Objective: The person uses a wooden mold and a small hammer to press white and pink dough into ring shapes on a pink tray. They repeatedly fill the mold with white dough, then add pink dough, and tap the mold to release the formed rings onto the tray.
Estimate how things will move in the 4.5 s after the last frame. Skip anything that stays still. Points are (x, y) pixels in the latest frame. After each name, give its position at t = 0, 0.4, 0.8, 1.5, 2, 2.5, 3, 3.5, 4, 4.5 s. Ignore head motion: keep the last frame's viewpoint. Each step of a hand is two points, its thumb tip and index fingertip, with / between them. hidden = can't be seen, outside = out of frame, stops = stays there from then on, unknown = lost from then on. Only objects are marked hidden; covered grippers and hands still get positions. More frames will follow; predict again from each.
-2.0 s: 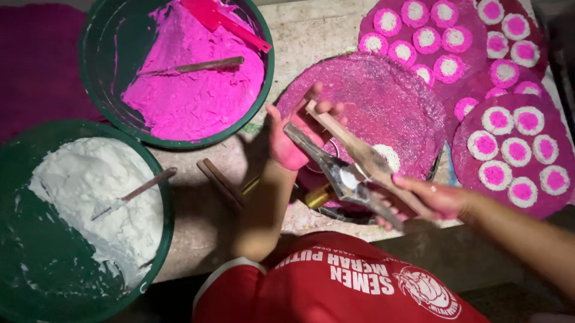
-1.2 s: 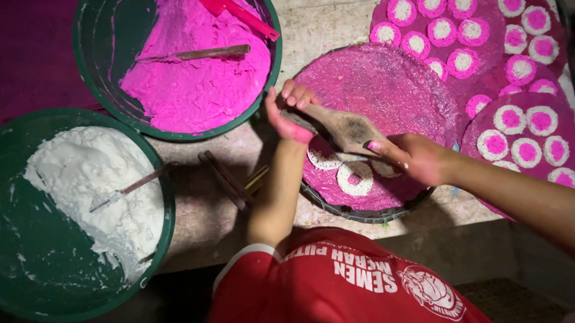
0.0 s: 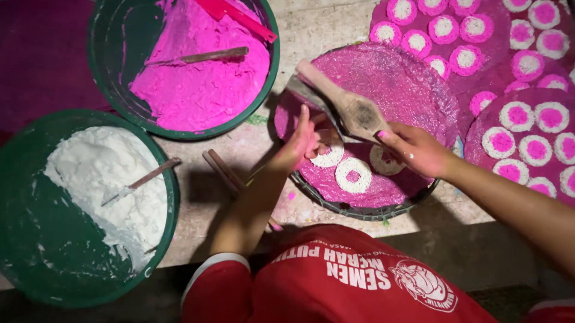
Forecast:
wooden dough press with brass nozzle: (352, 115) (388, 115) (425, 124) (440, 130) (360, 131) (312, 123) (316, 121) (323, 127) (342, 117) (379, 106)
thin white plastic ring: (326, 149) (330, 152) (335, 134) (308, 145) stops
round tray with pink mat: (368, 129) (368, 129) (368, 129) (369, 128) (358, 136) stops
left hand: (302, 107)/(323, 113) (330, 176)/(317, 121) (330, 157)/(311, 101) (306, 148)/(310, 140) (301, 120)/(301, 93) (244, 83)/(254, 94) (254, 85)/(262, 98) (265, 87)/(271, 101) (294, 114)/(307, 115) (313, 153)/(305, 103)
right hand: (383, 135)/(379, 134) (413, 145)/(395, 151) (445, 157)/(410, 171) (455, 169)/(421, 164) (397, 153)/(383, 179) (338, 128)/(353, 148) (341, 126)/(357, 136) (348, 129)/(363, 141) (371, 125)/(372, 140) (405, 129)/(393, 146)

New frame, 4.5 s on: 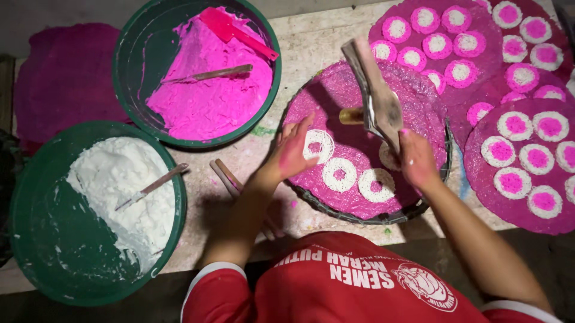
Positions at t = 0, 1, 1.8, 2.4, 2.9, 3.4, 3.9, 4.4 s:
wooden dough press with brass nozzle: (381, 109) (385, 187) (338, 322) (306, 215) (301, 217) (201, 189) (167, 205) (135, 222)
thin white plastic ring: (316, 146) (320, 111) stops
white dough ring: (316, 146) (316, 146) (316, 146) (316, 146) (316, 146) (304, 152) (321, 132) (228, 187)
left hand: (319, 156)/(310, 108) (377, 206)/(381, 167) (282, 319)/(305, 306) (297, 255)/(304, 240) (298, 256)/(306, 237) (229, 206)/(217, 187) (195, 219)/(159, 204) (143, 218)/(98, 205)
right hand: (406, 130)/(396, 148) (415, 231)/(423, 208) outside (380, 227)/(378, 214) (376, 263)/(356, 297) (300, 174)/(296, 139) (321, 143)/(326, 135) (242, 206)/(216, 191)

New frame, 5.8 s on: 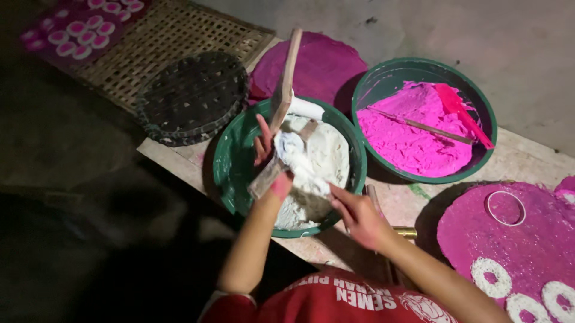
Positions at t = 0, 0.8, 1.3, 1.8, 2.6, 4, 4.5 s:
wooden dough press with brass nozzle: (286, 139) (297, 142) (306, 153) (287, 150) (284, 145) (276, 131) (279, 137)
wooden-handled knife with white-coated blade: (319, 187) (331, 165) (342, 159) (321, 161) (319, 167) (341, 161) (338, 175)
left hand: (299, 145)/(257, 115) (305, 158)/(269, 118) (311, 164)/(281, 121) (302, 168)/(279, 137) (301, 161)/(291, 143) (298, 149)/(293, 135) (293, 159)/(288, 149)
right hand: (334, 204)/(329, 186) (344, 177)/(339, 162) (365, 174)/(347, 162) (347, 179)/(344, 180) (337, 191)/(331, 196) (366, 187)/(356, 201) (357, 202)/(353, 216)

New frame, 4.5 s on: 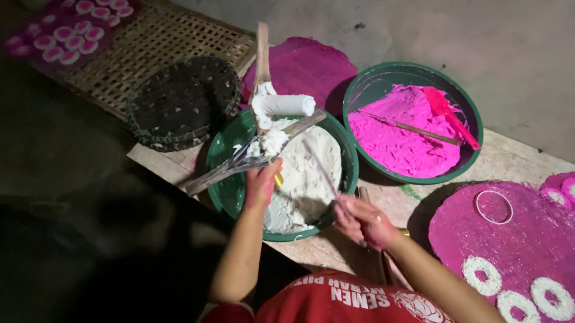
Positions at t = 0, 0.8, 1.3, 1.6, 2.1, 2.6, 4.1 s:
wooden dough press with brass nozzle: (265, 139) (281, 144) (261, 143) (280, 151) (284, 140) (290, 140) (279, 137)
wooden-handled knife with white-coated blade: (326, 175) (316, 145) (333, 169) (326, 170) (320, 166) (321, 174) (322, 187)
left hand: (281, 161)/(275, 151) (303, 160)/(280, 130) (283, 156)/(245, 125) (294, 156)/(255, 120) (296, 147)/(255, 113) (301, 150)/(265, 109) (291, 164)/(284, 142)
right hand: (345, 201)/(342, 215) (334, 173)/(328, 185) (355, 195)/(345, 176) (337, 182)/(330, 162) (334, 183)/(328, 165) (334, 190)/(327, 172) (341, 204)/(332, 182)

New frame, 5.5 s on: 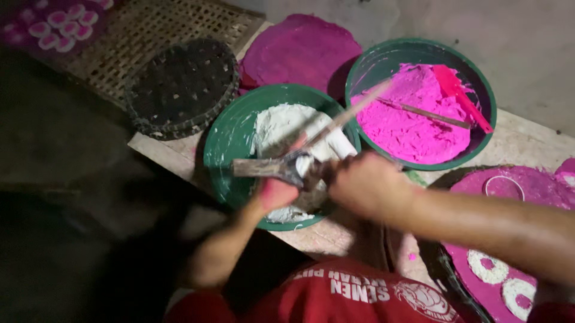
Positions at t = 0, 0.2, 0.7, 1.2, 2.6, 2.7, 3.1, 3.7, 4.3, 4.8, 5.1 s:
wooden dough press with brass nozzle: (304, 161) (287, 160) (266, 141) (271, 143) (272, 153) (348, 180) (510, 264) outside outside outside outside
thin white plastic ring: (504, 190) (504, 190) (504, 190) (504, 190) (504, 190) (504, 190) (504, 190) (504, 190) (504, 190) (508, 191) (506, 218)
round tray with pink mat: (517, 242) (517, 242) (517, 242) (517, 242) (517, 242) (517, 242) (517, 242) (517, 242) (549, 240) (565, 230) (565, 230)
wooden-handled knife with white-coated blade: (328, 169) (327, 168) (326, 167) (342, 159) (306, 163) stops
left hand: (309, 176)/(304, 137) (295, 175)/(287, 145) (263, 141)/(239, 113) (288, 146)/(241, 112) (272, 183)/(285, 185) (329, 213)/(346, 204) (463, 273)/(466, 256) outside (472, 208)/(460, 169) (521, 201)/(524, 198) (518, 229)/(523, 224)
right hand: (345, 184)/(339, 169) (385, 201)/(376, 184) (343, 187)/(332, 170) (356, 182)/(346, 163) (343, 169)/(346, 116) (419, 161)/(401, 109) outside outside outside outside outside

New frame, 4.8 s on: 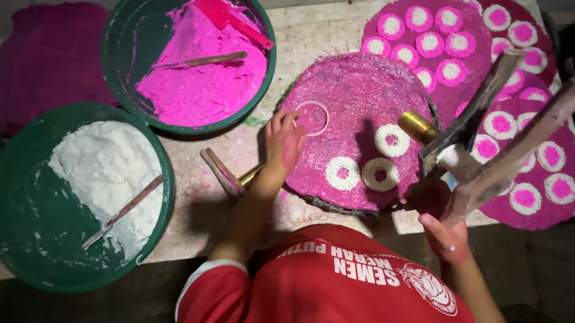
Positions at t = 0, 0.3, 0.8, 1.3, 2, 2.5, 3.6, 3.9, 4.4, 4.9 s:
wooden dough press with brass nozzle: (467, 166) (466, 165) (338, 183) (315, 136) (313, 129) (317, 136) (390, 124) (413, 141) (431, 150) (435, 156)
thin white plastic ring: (311, 118) (315, 149) (310, 157) (310, 157) (310, 157) (310, 157) (315, 153) (314, 154) stops
left hand: (307, 136)/(307, 131) (308, 169)/(310, 163) (260, 119)/(307, 99) (242, 98)/(251, 95) (247, 93)/(255, 96) (254, 99)/(264, 103) (322, 167)/(328, 152) (324, 163)/(324, 162) (318, 149)/(317, 147) (310, 176)/(305, 123)
right hand: (423, 220)/(423, 181) (425, 220)/(419, 188) (386, 188)/(358, 215) (350, 136)/(356, 172) (337, 140)/(352, 151) (341, 143)/(359, 168) (411, 157)/(392, 177) (434, 174)/(408, 168) (449, 186)/(410, 167) (451, 191)/(413, 176)

